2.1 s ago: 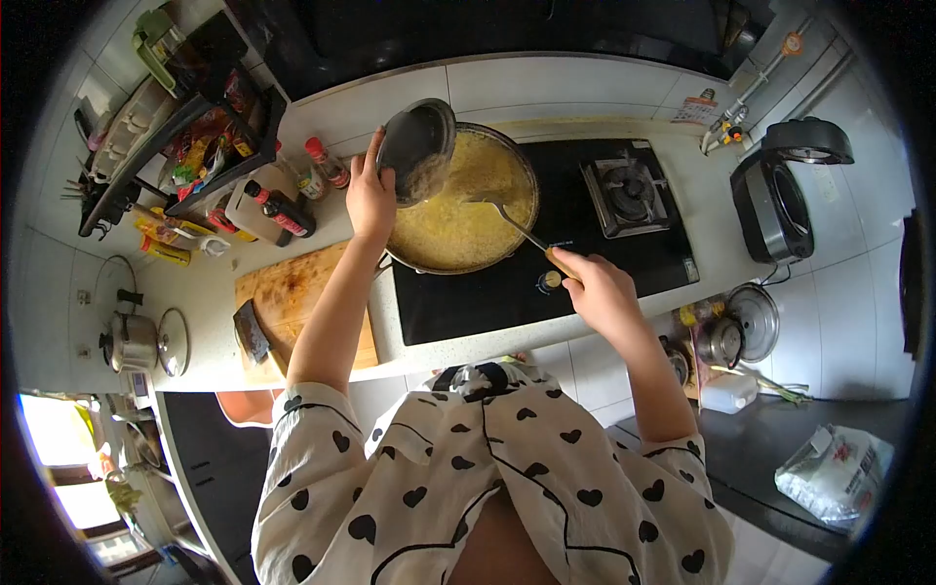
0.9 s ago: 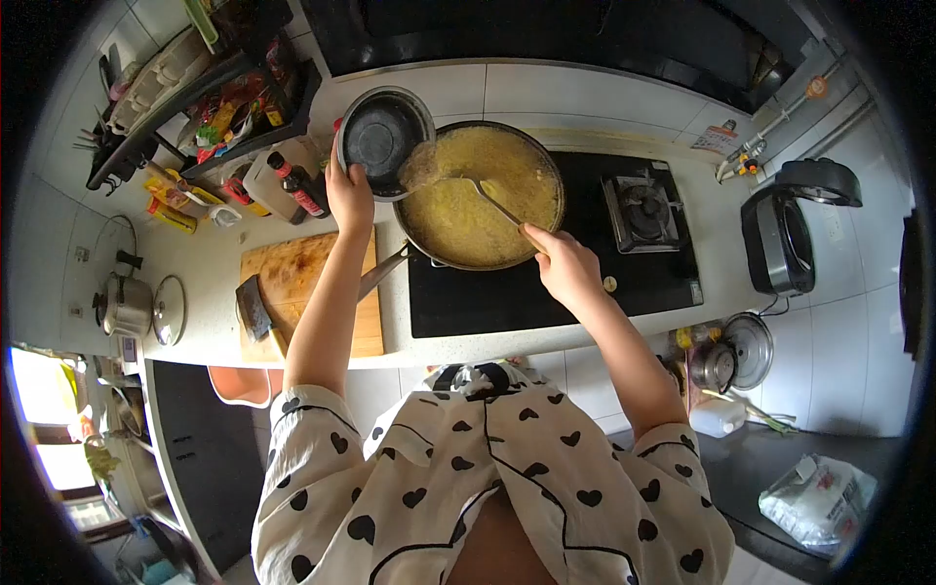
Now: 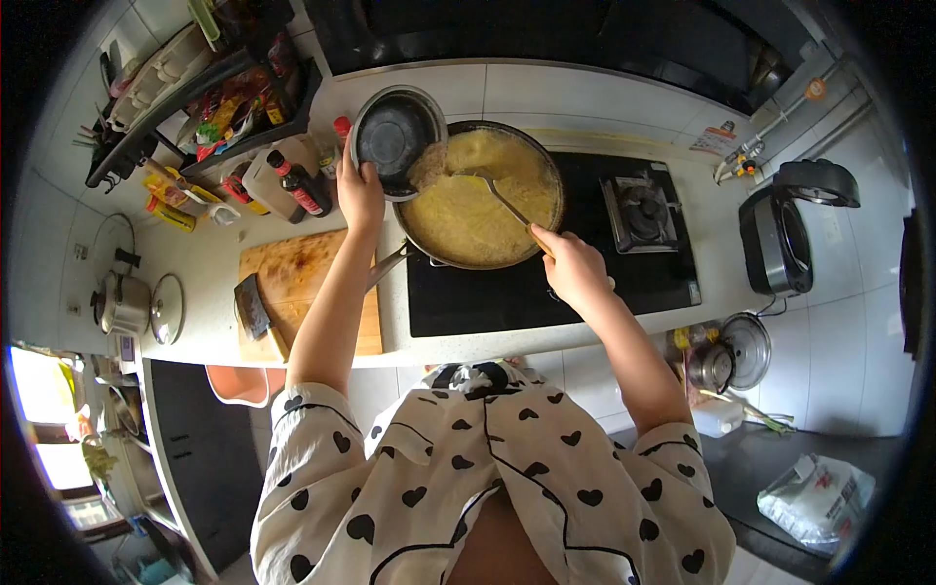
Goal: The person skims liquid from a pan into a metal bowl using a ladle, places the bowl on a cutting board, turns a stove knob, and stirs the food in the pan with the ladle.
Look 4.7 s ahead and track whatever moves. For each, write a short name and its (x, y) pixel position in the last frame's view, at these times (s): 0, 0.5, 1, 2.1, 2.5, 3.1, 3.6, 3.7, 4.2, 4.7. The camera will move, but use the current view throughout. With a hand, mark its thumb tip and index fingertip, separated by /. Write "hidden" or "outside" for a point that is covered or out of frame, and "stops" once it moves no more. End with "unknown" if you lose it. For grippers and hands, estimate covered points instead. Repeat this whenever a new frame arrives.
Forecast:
round metal bowl: (398, 142) (417, 141) (465, 141) (444, 130) (412, 137) (388, 144) (391, 150) (392, 151) (381, 155) (372, 160)
metal ladle with wooden handle: (515, 212) (529, 234) (549, 248) (540, 241) (527, 231) (512, 211) (519, 227) (522, 232) (515, 242) (502, 216)
left hand: (365, 163)/(352, 130) (382, 161)/(370, 123) (428, 156)/(424, 114) (411, 150)/(406, 107) (380, 158)/(369, 119) (356, 169)/(344, 138) (351, 168)/(350, 153) (353, 169)/(352, 153) (343, 172)/(342, 157) (333, 179)/(335, 165)
right hand: (551, 254)/(538, 226) (566, 279)/(556, 250) (588, 297)/(577, 267) (580, 290)/(568, 261) (566, 276)/(555, 248) (549, 254)/(537, 227) (562, 278)/(549, 249) (564, 282)/(551, 252) (563, 292)/(551, 263) (537, 255)/(525, 226)

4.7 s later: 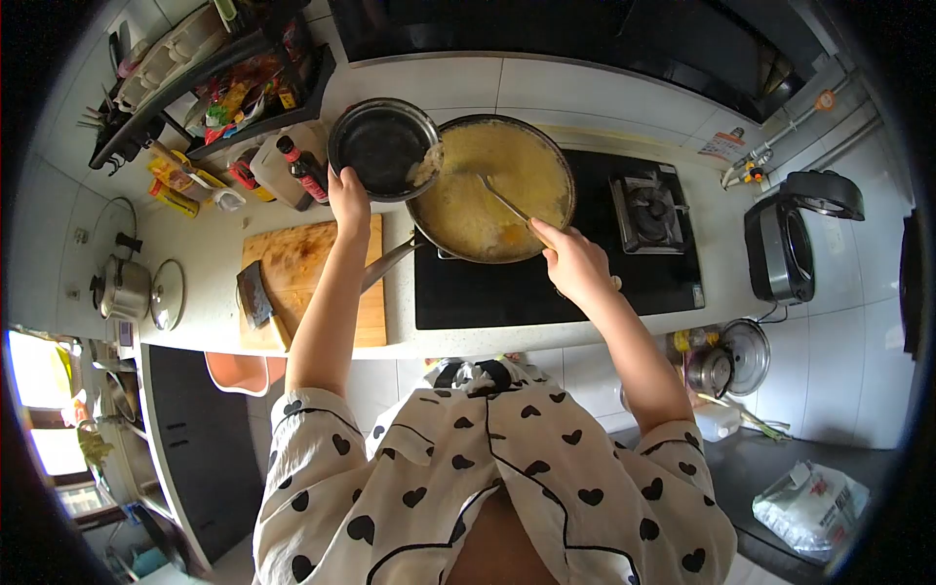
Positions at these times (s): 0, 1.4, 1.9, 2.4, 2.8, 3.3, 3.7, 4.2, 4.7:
round metal bowl: (385, 149) (399, 145) (395, 144) (396, 143) (400, 142) (424, 139) (481, 151) (499, 147) (449, 135)
metal ladle with wooden handle: (515, 211) (525, 244) (522, 256) (550, 222) (572, 205) (563, 211) (565, 223) (566, 224) (567, 210)
left hand: (344, 167)/(347, 152) (358, 161)/(360, 145) (355, 160)/(355, 142) (354, 159)/(357, 144) (358, 157)/(359, 142) (385, 153)/(379, 131) (446, 166)/(459, 121) (460, 169)/(483, 124) (416, 147)/(409, 111)
right hand: (549, 250)/(538, 221) (567, 284)/(558, 262) (569, 280)/(550, 271) (588, 267)/(581, 246) (593, 259)/(598, 231) (593, 270)/(592, 236) (594, 277)/(593, 243) (593, 280)/(593, 246) (589, 266)/(596, 235)

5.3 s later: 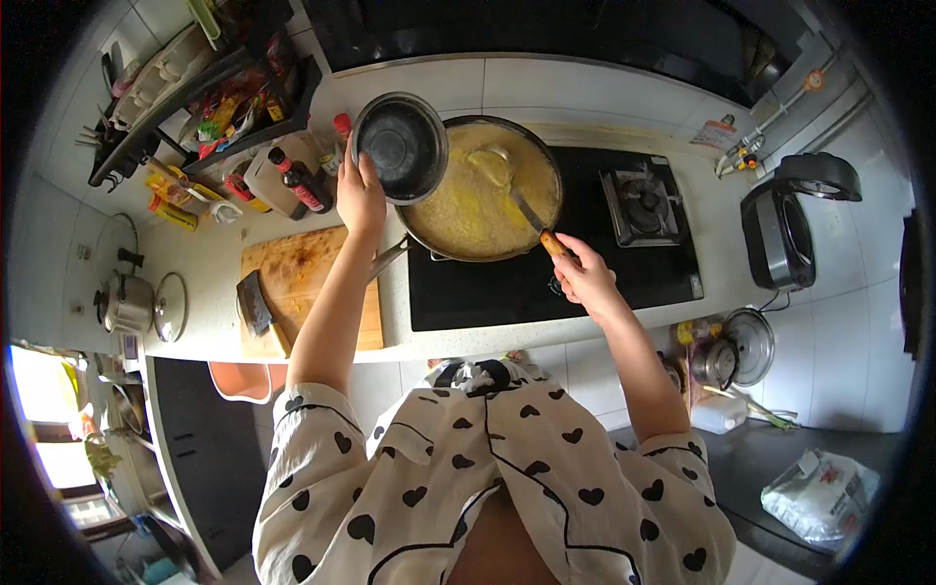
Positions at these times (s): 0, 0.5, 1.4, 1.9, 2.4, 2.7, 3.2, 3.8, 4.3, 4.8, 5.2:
round metal bowl: (399, 148) (395, 145) (389, 150) (409, 151) (444, 169) (442, 169) (432, 152) (450, 161) (446, 155) (449, 157) (451, 163)
metal ladle with wooden handle: (531, 215) (540, 208) (537, 207) (544, 185) (502, 196) (507, 189) (531, 179) (546, 182) (550, 180) (554, 178) (560, 187)
left hand: (364, 155)/(352, 136) (361, 153)/(349, 134) (346, 158)/(339, 152) (371, 161)/(367, 148) (394, 174)/(400, 171) (396, 175)/(401, 170) (386, 170)/(388, 155) (408, 167)/(409, 152) (400, 168)/(400, 155) (412, 155)/(410, 140) (416, 148)/(418, 137)
right hand: (554, 257)/(555, 237) (569, 259)/(573, 230) (570, 241)/(560, 232) (591, 229)/(574, 217) (542, 242)/(534, 222) (541, 248)/(542, 218) (565, 246)/(564, 215) (575, 251)/(575, 219) unknown

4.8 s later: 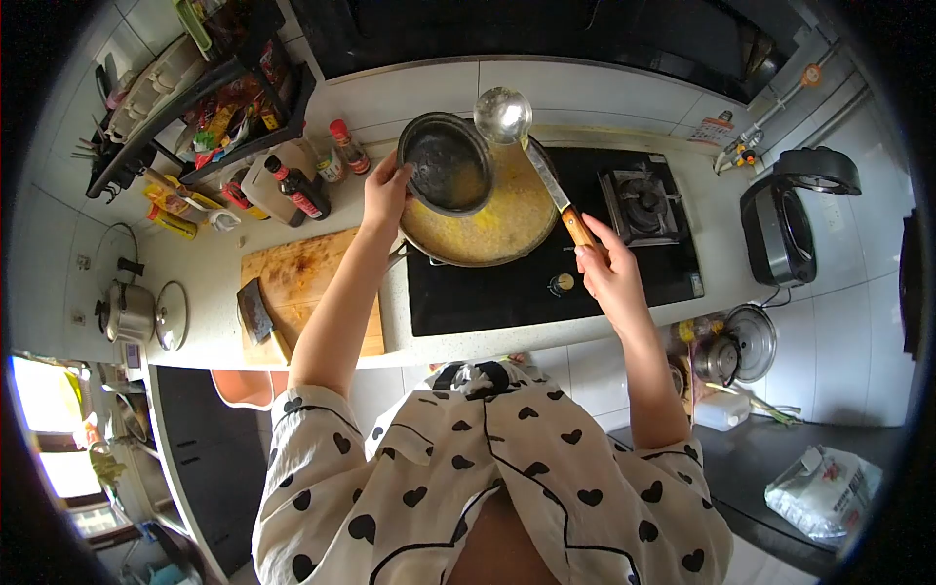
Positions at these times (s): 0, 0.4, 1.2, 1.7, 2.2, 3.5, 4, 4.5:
round metal bowl: (445, 162) (447, 168) (465, 145) (454, 130) (456, 123) (458, 115) (448, 112) (445, 107)
metal ladle with wooden handle: (550, 181) (556, 191) (553, 192) (526, 186) (549, 178) (542, 182) (528, 188) (545, 179)
left hand: (408, 161)/(406, 145) (411, 154)/(414, 143) (427, 139)/(422, 118) (409, 133)/(404, 116) (410, 129)/(401, 109) (410, 134)/(406, 110) (401, 134)/(396, 111) (397, 131)/(388, 112)
right hand: (578, 251)/(579, 221) (582, 258)/(583, 230) (586, 269)/(592, 228) (577, 263)/(573, 221) (597, 257)/(595, 217) (612, 263)/(597, 219) (599, 266)/(583, 226) (609, 259)/(596, 217)

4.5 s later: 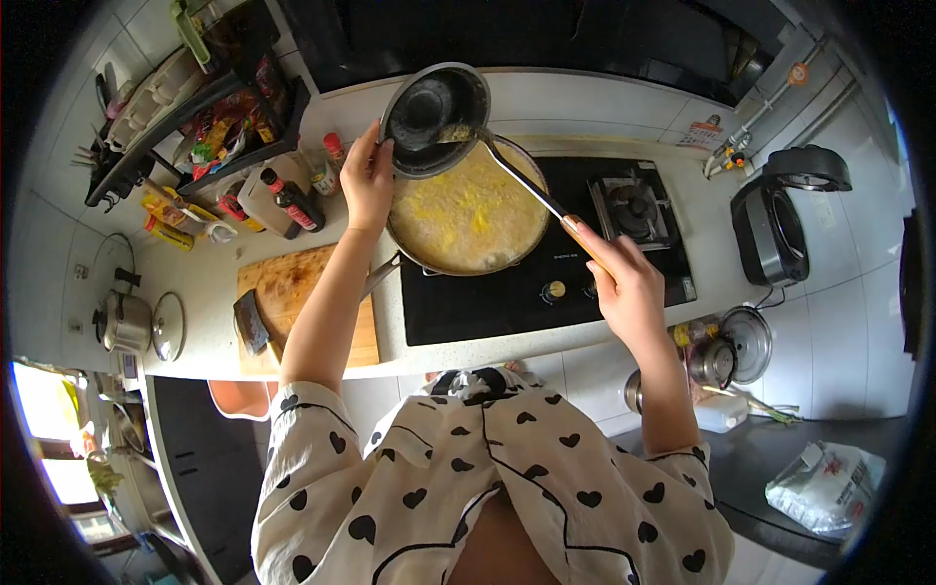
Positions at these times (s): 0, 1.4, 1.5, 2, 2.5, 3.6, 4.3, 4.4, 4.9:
round metal bowl: (434, 120) (400, 121) (402, 120) (407, 120) (431, 119) (436, 127) (397, 144) (396, 147) (400, 162)
metal ladle with wooden handle: (531, 187) (534, 197) (528, 200) (528, 210) (515, 204) (534, 222) stops
left hand: (388, 144)/(380, 125) (360, 151)/(350, 138) (362, 152)/(352, 139) (367, 150)/(355, 138) (381, 145)/(372, 127) (388, 148)/(379, 129) (357, 174)/(346, 161) (357, 179)/(348, 166) (362, 190)/(358, 180)
right hand: (596, 263)/(581, 222) (585, 279)/(585, 240) (586, 283)/(583, 244) (588, 293)/(584, 254) (588, 281)/(576, 243) (603, 286)/(591, 247) (603, 287)/(590, 252) (600, 286)/(590, 251) (581, 282)/(574, 250)

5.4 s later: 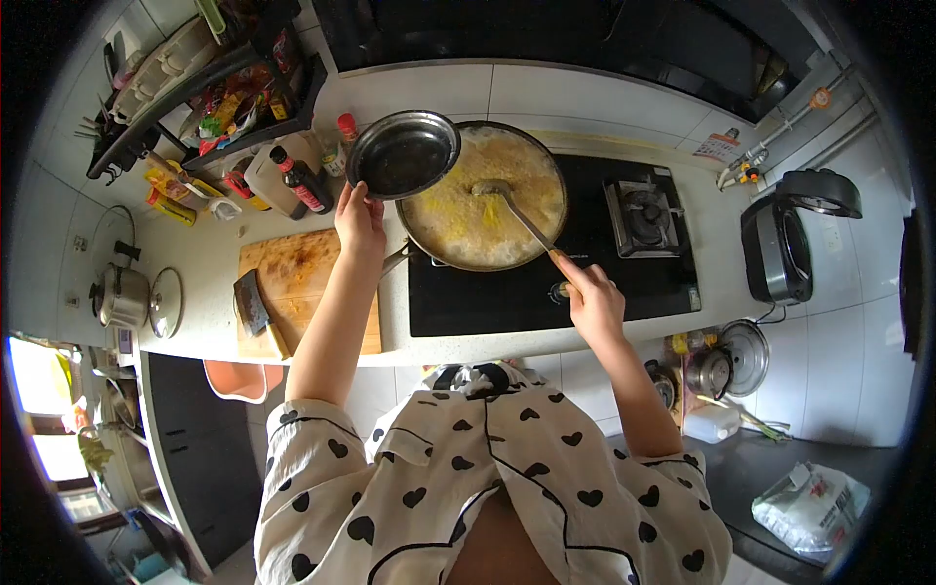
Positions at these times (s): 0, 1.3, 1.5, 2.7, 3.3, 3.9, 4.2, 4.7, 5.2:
round metal bowl: (404, 155) (414, 194) (369, 197) (316, 265) stops
metal ladle with wooden handle: (532, 230) (577, 257) (577, 257) (577, 257) (577, 257) (548, 235) (542, 238) (532, 215) (535, 236)
left hand: (362, 185)/(357, 174) (353, 200)/(363, 191) (315, 214)/(324, 202) (284, 282)/(289, 273) (289, 252)/(291, 239) (401, 250)/(408, 234) (385, 266)/(378, 250) (382, 287)/(365, 272) (375, 290)/(358, 277)
right hand: (572, 289)/(563, 253) (472, 207)/(472, 217) (424, 200)/(425, 210) (340, 267)/(342, 270) (324, 236)/(335, 213) (551, 273)/(567, 255) (572, 296)/(584, 274) (575, 271)/(568, 242) (570, 295)/(565, 270)

